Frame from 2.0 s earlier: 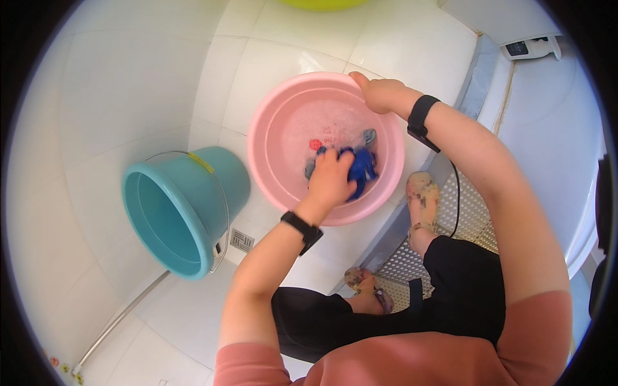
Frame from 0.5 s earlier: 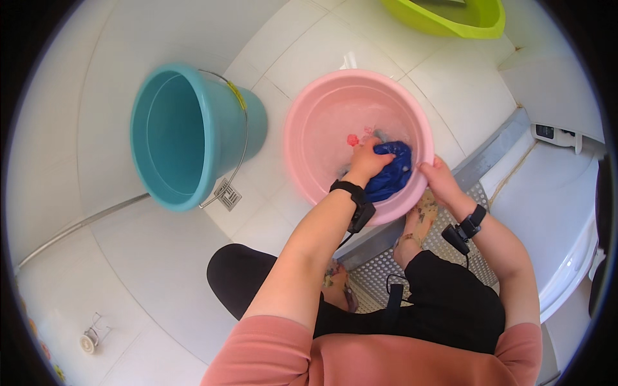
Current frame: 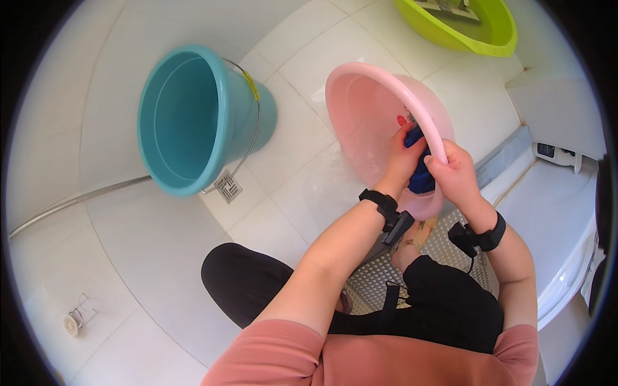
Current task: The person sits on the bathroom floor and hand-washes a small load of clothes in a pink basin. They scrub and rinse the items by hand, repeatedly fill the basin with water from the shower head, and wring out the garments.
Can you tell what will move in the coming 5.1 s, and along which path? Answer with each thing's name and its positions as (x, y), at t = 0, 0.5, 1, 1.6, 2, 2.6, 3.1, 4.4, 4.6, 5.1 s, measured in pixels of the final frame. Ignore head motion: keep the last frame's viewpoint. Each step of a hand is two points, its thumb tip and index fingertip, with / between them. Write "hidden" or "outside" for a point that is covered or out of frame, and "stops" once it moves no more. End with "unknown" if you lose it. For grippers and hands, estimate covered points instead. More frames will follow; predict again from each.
pink plastic basin: (388, 137) (376, 121) (367, 117) (365, 119) (362, 119) (364, 123) (364, 124) (428, 167) (474, 194) hidden
bundle of wet blue clothes: (418, 159) hidden hidden hidden hidden hidden hidden (572, 209) stops
left hand: (425, 138)/(418, 127) (418, 147)/(417, 136) (406, 147)/(406, 137) (401, 146)/(401, 137) (399, 145)/(399, 136) (398, 145)/(398, 135) (398, 141)/(398, 132) (356, 195)/(332, 179) (396, 287)/(394, 269) outside
right hand: (429, 160)/(424, 154) (390, 181)/(405, 183) (368, 174)/(386, 175) (366, 178)/(382, 179) (361, 185)/(375, 183) (359, 193)/(374, 189) (358, 196)/(374, 192) (504, 188)/(492, 178) (566, 214)/(546, 193) unknown

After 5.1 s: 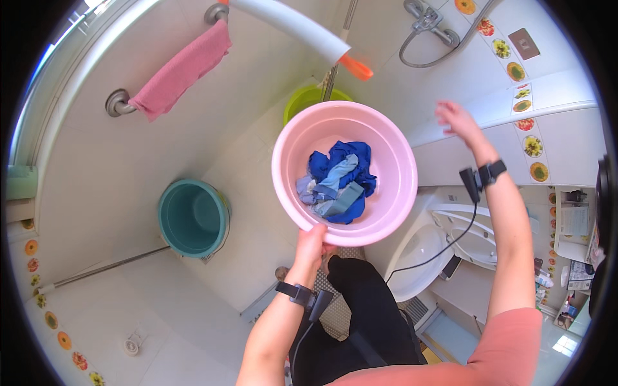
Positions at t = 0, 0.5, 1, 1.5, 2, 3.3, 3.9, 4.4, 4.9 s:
pink plastic basin: (344, 173) (335, 175) (333, 182) (337, 179) (339, 177) (344, 178) stops
chrome faucet lever: (417, 10) (409, 40) (396, 45) (398, 40) (397, 47) (411, 36) (414, 42) (419, 45) hidden
left hand: (324, 225)/(324, 220) (331, 223)/(332, 219) (333, 225)/(335, 221) (335, 223)/(337, 219) (335, 223)/(336, 219) (346, 218)/(346, 214) (345, 221)/(345, 214) (341, 216)/(341, 210) (340, 219)/(338, 214)
right hand: (436, 107)/(435, 104) (412, 28)/(417, 25) (400, 42)/(409, 41) (411, 42)/(415, 41) (406, 41)/(414, 48) (416, 35)/(425, 40) (420, 39)/(430, 37) (423, 35)/(431, 40) (425, 34)/(429, 33)

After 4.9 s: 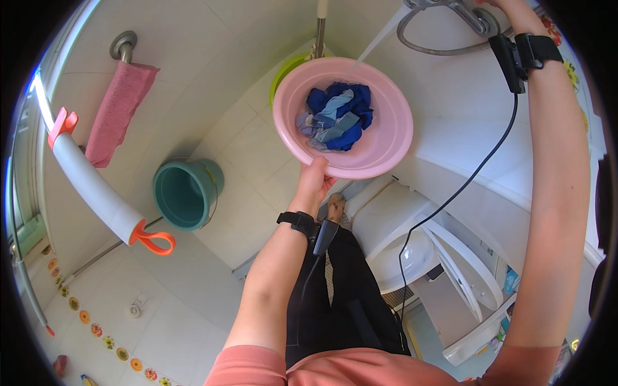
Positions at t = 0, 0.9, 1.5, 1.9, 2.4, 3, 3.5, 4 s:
pink plastic basin: (343, 118) (343, 116) (347, 110) (349, 109) (351, 111) (356, 105) (363, 96) (366, 99)
left hand: (324, 159)/(325, 154) (326, 152)/(323, 145) (329, 144)/(320, 134) (329, 142)/(323, 135) (326, 153)/(320, 142) (335, 151)/(333, 142) (343, 140)/(338, 131) (345, 142)/(339, 132)
right hand: outside outside (480, 7)/outside outside outside/(481, 1) outside outside/(485, 2) outside/(490, 0)

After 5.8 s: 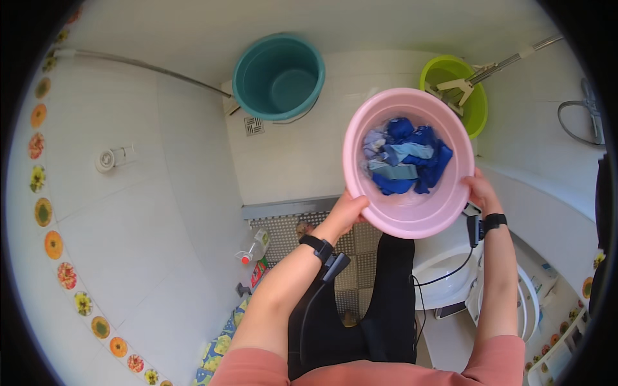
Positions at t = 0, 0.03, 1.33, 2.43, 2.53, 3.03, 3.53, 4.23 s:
pink plastic basin: (408, 162) (397, 166) (335, 180) stops
bundle of wet blue clothes: (409, 157) (409, 157) (334, 182) (336, 184) (337, 184) (342, 186) stops
small pale lavender garment: (373, 143) (373, 143) (373, 143) (307, 188) (313, 179) (309, 179) (323, 179) (335, 177)
left hand: (368, 200)/(370, 186) (359, 199)/(362, 186) (309, 179)/(308, 169) (298, 190)/(289, 172) (300, 198)/(287, 178) (304, 205)/(291, 181) (322, 174)/(323, 170) (335, 183)/(328, 165)
right hand: (463, 179)/(460, 164) (455, 178)/(452, 163) (340, 187)/(332, 183) (311, 185)/(306, 179) (315, 178)/(311, 172) (312, 175)/(311, 169) (331, 161)/(325, 163) (334, 165)/(334, 161)

